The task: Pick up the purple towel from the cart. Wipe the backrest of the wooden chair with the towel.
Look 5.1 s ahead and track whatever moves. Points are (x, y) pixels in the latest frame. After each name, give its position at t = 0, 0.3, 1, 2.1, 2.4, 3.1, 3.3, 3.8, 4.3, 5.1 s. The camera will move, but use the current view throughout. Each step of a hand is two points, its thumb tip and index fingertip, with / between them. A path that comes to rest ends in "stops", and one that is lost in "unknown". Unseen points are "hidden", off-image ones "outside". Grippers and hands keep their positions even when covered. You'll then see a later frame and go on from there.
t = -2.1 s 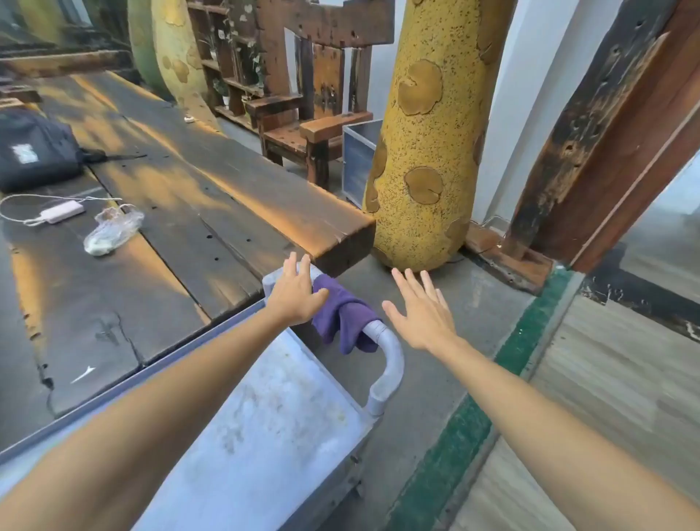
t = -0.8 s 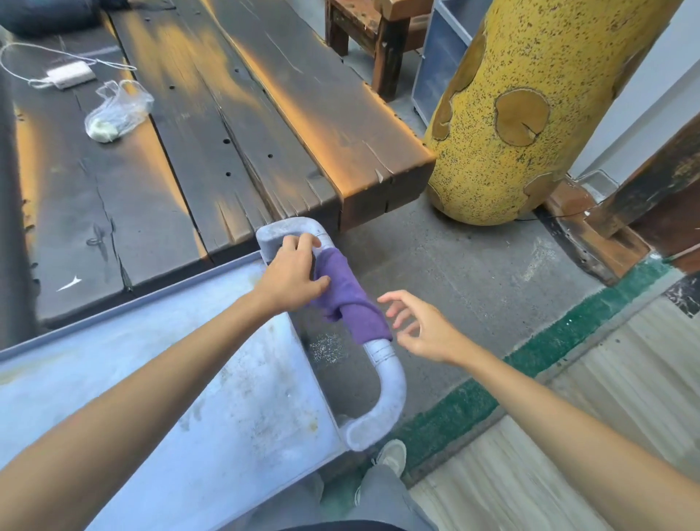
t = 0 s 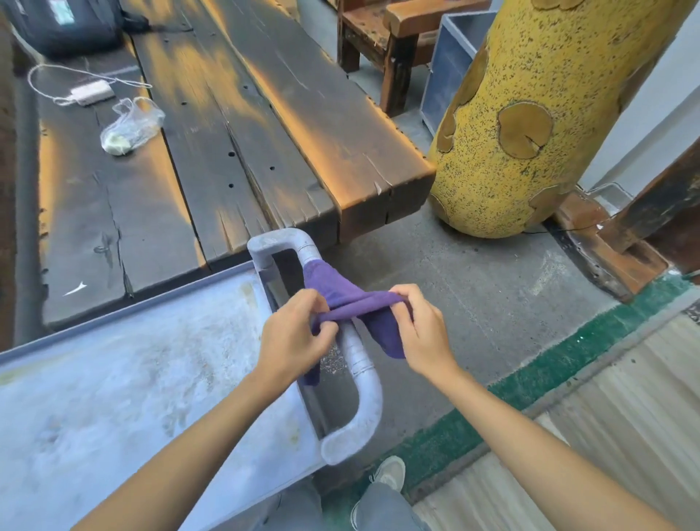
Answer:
purple towel: (352, 305) (425, 270) (554, 192) outside outside outside outside outside outside outside
left hand: (322, 323)/(321, 315) (361, 232)/(369, 232) (532, 128)/(502, 157) outside outside outside outside outside outside outside
right hand: (398, 301)/(390, 297) (463, 237)/(469, 251) (608, 154)/(628, 166) outside outside outside outside outside outside outside

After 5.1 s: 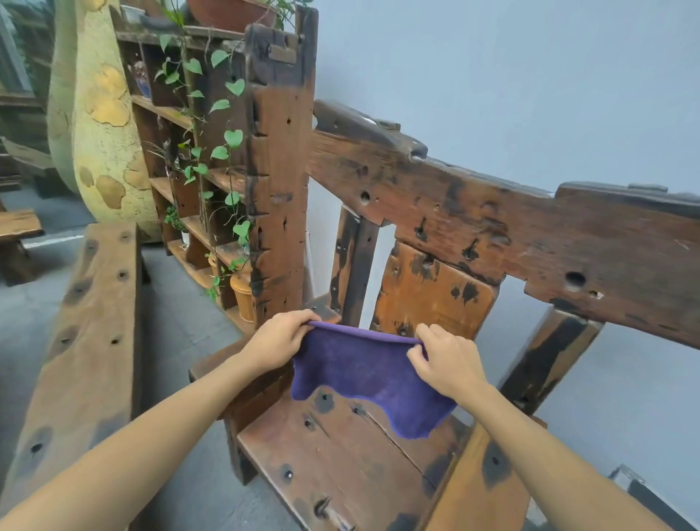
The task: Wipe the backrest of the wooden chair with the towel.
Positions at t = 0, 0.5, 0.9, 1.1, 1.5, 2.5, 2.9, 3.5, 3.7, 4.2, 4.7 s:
purple towel: (366, 372) (377, 251) (377, 207) (378, 177) (368, 151) (340, 165) (336, 154) (330, 136) (328, 130) (336, 135) (361, 155)
left hand: (301, 329)/(318, 332) (338, 232)/(352, 233) (348, 188)/(359, 187) (350, 167)/(360, 167) (344, 147)/(350, 146) (314, 109)/(329, 116) (314, 108)/(332, 120) (317, 115)/(332, 124) (319, 120)/(336, 129) (318, 120)/(335, 129) (313, 111)/(332, 125)
right hand: (420, 348)/(429, 351) (433, 245)/(432, 241) (427, 193)/(427, 187) (405, 164)/(410, 151) (374, 133)/(399, 113) (330, 166)/(333, 167) unknown

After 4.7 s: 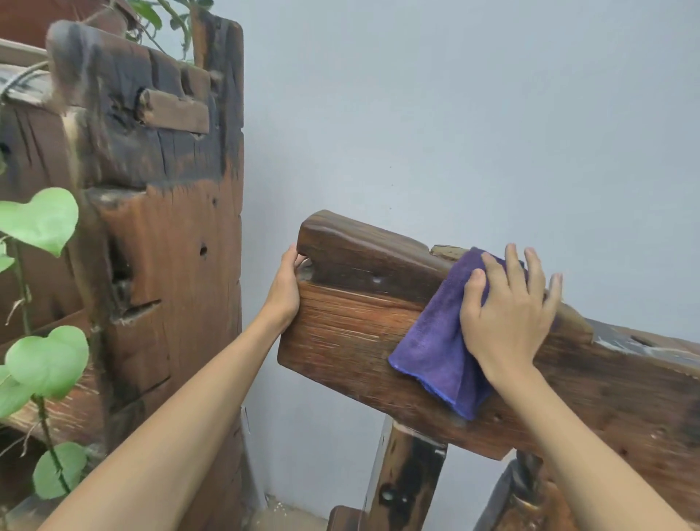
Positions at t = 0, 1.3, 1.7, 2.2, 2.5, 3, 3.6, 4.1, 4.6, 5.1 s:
purple towel: (451, 337) (511, 343) (535, 359) (591, 394) (600, 392) (562, 368) (537, 399) outside (625, 416) (590, 406)
left hand: (293, 242)/(325, 256) (456, 246)/(450, 243) (515, 247)/(482, 265) (525, 261)/(486, 259) (509, 265)/(485, 252) (507, 262)/(484, 256) (500, 268)/(485, 252) (548, 283)/(486, 273) (567, 284)/(515, 292) (569, 283)/(524, 285)
right hand: (483, 275)/(489, 262) (494, 262)/(490, 250) (562, 297)/(555, 297) (593, 340)/(582, 343) (578, 302)/(592, 340) (495, 374)/(526, 340) (543, 401)/(546, 396) outside (596, 419)/(583, 400) (574, 407)/(556, 382)

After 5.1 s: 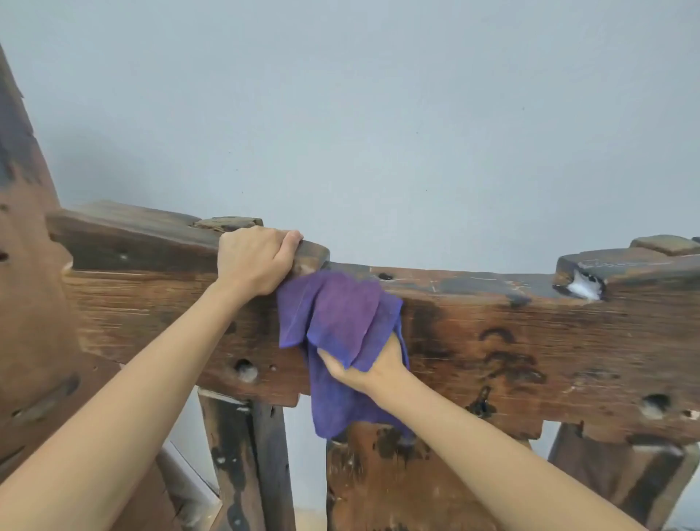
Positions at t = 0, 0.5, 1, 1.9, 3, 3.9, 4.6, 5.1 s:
purple towel: (345, 342) (366, 330) (368, 326) (529, 351) (432, 338) (467, 338) (581, 333) (657, 320)
left hand: (296, 231)/(288, 241) (296, 239)/(297, 236) (294, 241)/(297, 236) (356, 255)/(337, 269) (347, 249)/(337, 263) (364, 234)/(335, 274) (364, 233)/(334, 283) (365, 256)/(346, 270)
right hand: (323, 344)/(317, 325) (346, 299)/(340, 274) (319, 270)/(339, 280) (520, 331)/(545, 315) (373, 309)/(376, 274) (424, 308)/(438, 282) (561, 312)/(579, 286) (644, 276)/(645, 280)

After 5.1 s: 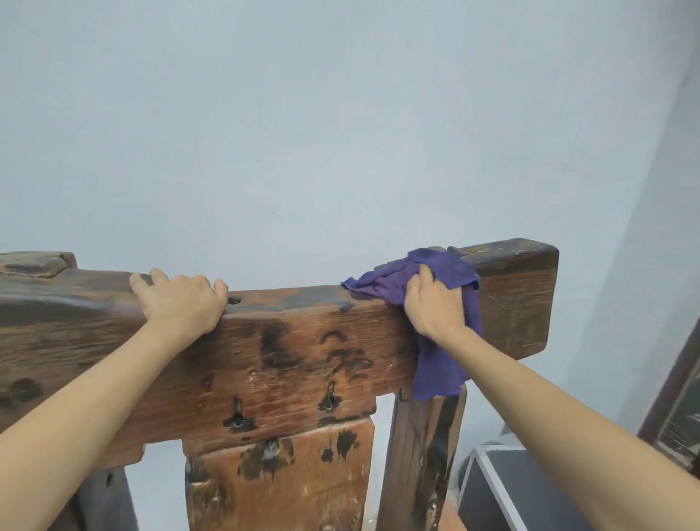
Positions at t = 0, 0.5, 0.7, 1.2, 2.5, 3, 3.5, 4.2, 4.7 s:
purple towel: (430, 307) (441, 313) (460, 299) (497, 285) (463, 314) hidden hidden (505, 289) (526, 320)
left hand: (211, 283)/(192, 299) (411, 249)/(409, 265) (411, 235)/(409, 255) (432, 257)/(423, 247) (331, 283)/(323, 301) (331, 280)/(320, 296) (330, 282)/(322, 291) (364, 268)/(358, 284) (457, 272)/(430, 254)
right hand: (420, 278)/(422, 280) (437, 266)/(444, 267) (489, 242)/(493, 256) (526, 232)/(523, 242) (469, 305)/(466, 275) unknown

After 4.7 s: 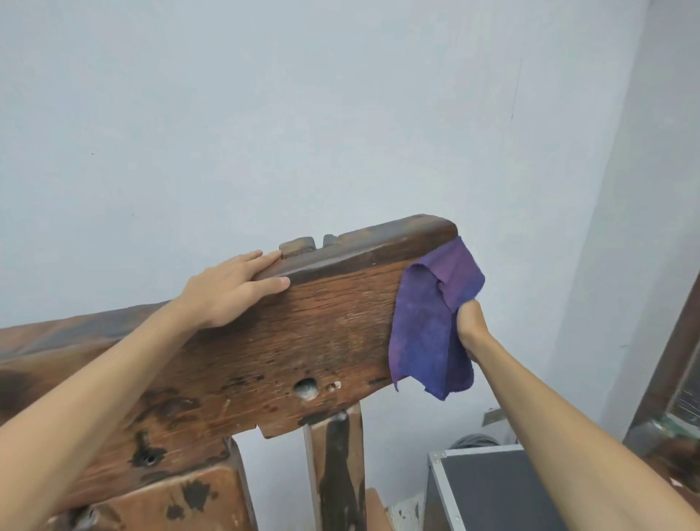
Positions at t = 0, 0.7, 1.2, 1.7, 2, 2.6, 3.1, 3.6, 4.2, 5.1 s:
purple towel: (435, 317) (407, 281) (263, 310) outside outside outside outside outside outside outside
left hand: (286, 274)/(280, 249) (263, 251)/(279, 253) (61, 295)/(89, 307) outside outside outside outside outside outside outside
right hand: (455, 288)/(440, 301) (388, 244)/(393, 242) (175, 312)/(186, 308) outside outside outside outside outside outside outside/(38, 336)

